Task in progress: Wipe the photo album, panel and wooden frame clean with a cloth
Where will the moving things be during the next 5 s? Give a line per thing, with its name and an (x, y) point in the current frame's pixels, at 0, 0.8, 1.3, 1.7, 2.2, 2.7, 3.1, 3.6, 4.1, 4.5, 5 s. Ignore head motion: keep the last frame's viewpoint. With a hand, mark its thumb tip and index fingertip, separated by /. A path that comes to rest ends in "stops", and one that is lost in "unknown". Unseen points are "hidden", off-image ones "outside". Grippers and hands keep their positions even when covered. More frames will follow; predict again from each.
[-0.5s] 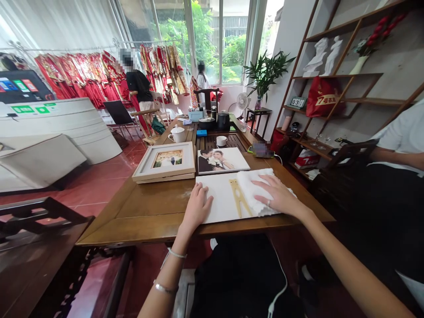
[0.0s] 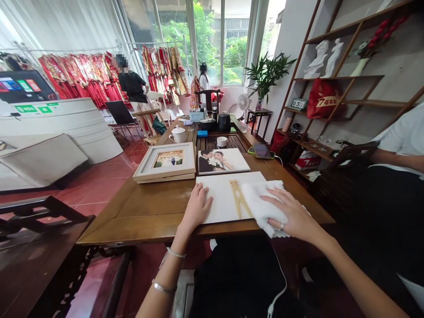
white cleaning cloth: (266, 205) (251, 179) (259, 202) (250, 179) (257, 200) (250, 184) (234, 179) (235, 203) (227, 181) (222, 193) (227, 202)
right hand: (267, 218)/(261, 199) (241, 184)/(243, 174) (262, 220)/(255, 202) (240, 185)/(240, 175) (252, 218)/(247, 200) (239, 194)/(240, 183) (225, 192)/(224, 180) (239, 227)/(233, 207) (221, 196)/(221, 182) (223, 212)/(217, 197) (231, 220)/(224, 204)

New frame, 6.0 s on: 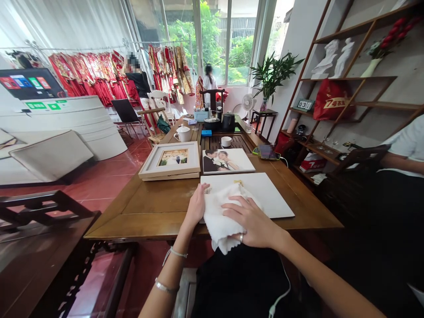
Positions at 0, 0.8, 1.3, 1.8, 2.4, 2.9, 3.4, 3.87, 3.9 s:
white cleaning cloth: (227, 212) (247, 179) (262, 205) (261, 181) (258, 188) (268, 195) (254, 179) (264, 209) (264, 209)
left hand: (201, 185)/(210, 186) (210, 196)/(214, 190) stops
right hand: (230, 235)/(222, 218) (238, 186)/(241, 178) (258, 224)/(256, 208) (253, 191)/(256, 181) (254, 201)/(253, 189) (265, 208)/(265, 196) (243, 185)/(245, 181) (259, 233)/(257, 211) (261, 234)/(258, 213)

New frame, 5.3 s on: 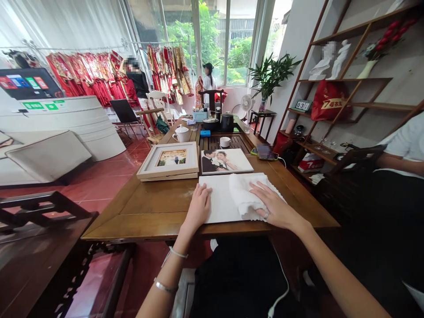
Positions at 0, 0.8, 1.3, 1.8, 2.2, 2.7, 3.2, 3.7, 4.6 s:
white cleaning cloth: (253, 194) (252, 199) (249, 188) (239, 191) (246, 205) (233, 184) (234, 215) (227, 186) (231, 199)
left hand: (208, 196)/(212, 191) (208, 196)/(212, 191) (208, 196)/(213, 191) (208, 196)/(213, 191) (208, 196)/(213, 191) (208, 196)/(213, 192) (207, 198)/(212, 191) (206, 195)/(211, 190) (208, 191)/(207, 184)
right hand: (257, 211)/(248, 196) (250, 213)/(246, 201) (241, 193)/(238, 182) (231, 210)/(230, 194) (248, 226)/(236, 208) (223, 194)/(222, 179) (243, 237)/(226, 219) (224, 199)/(216, 182) (240, 213)/(226, 199)

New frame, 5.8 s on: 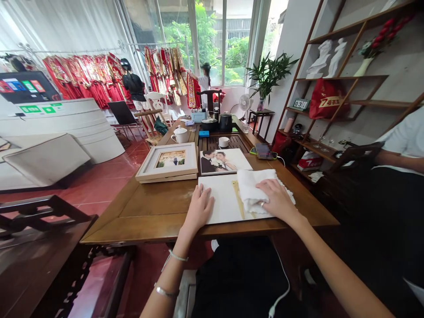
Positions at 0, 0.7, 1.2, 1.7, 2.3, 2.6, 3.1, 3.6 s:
white cleaning cloth: (260, 190) (265, 204) (245, 188) (240, 194) (238, 202) (235, 203) (278, 202) (285, 205)
photo album with white back and dark photo cover: (238, 198) (239, 198) (240, 199) (242, 200) (244, 208) (240, 210) (194, 201) (228, 154)
left hand: (212, 198)/(211, 191) (211, 198)/(211, 191) (209, 197)/(202, 187) (207, 194)/(202, 184) (200, 199)/(200, 196) (204, 204)/(197, 198) (164, 185)/(162, 178) (196, 154)/(193, 145)
right hand: (261, 199)/(255, 190) (273, 221)/(257, 207) (247, 201)/(238, 189) (243, 209)/(232, 196) (251, 221)/(234, 207) (254, 219)/(229, 204) (262, 238)/(255, 197) (234, 188)/(237, 177)

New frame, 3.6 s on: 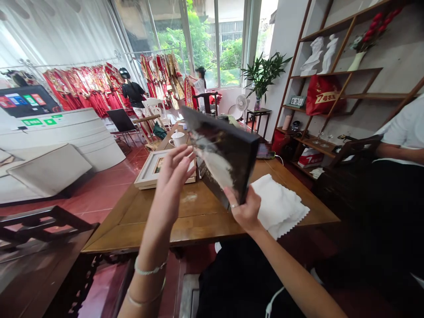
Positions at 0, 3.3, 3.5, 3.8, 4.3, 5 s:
white cleaning cloth: (278, 205) (274, 191) (276, 198) (285, 220) (339, 220) (290, 191)
wooden frame with wedding photo: (156, 166) hidden (144, 170) (178, 203) (211, 207) (237, 202)
right hand: (228, 190)/(230, 179) (270, 212)/(264, 190) (277, 231)/(267, 197) (310, 239)/(281, 213) (330, 221)/(345, 215) (305, 193)/(290, 179)

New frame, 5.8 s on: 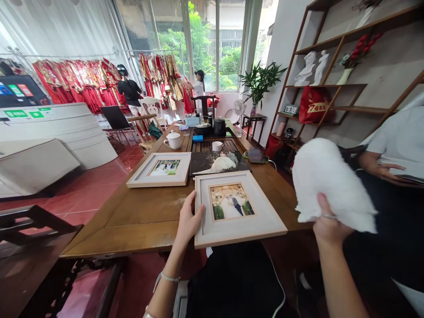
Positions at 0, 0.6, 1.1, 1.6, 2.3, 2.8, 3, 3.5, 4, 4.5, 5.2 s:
white cleaning cloth: (330, 185) (248, 184) (273, 179) (294, 187) (239, 177) (232, 217) (243, 226) (244, 176) (230, 220) (254, 185) (255, 200)
right hand: (320, 196)/(339, 178) (257, 197)/(248, 182) (273, 186)/(276, 179) (291, 192)/(298, 188) (250, 188)/(238, 175) (254, 232)/(222, 216) (270, 243)/(229, 232) (251, 188)/(234, 174) (259, 235)/(223, 228) (272, 200)/(247, 189) (275, 219)/(249, 207)

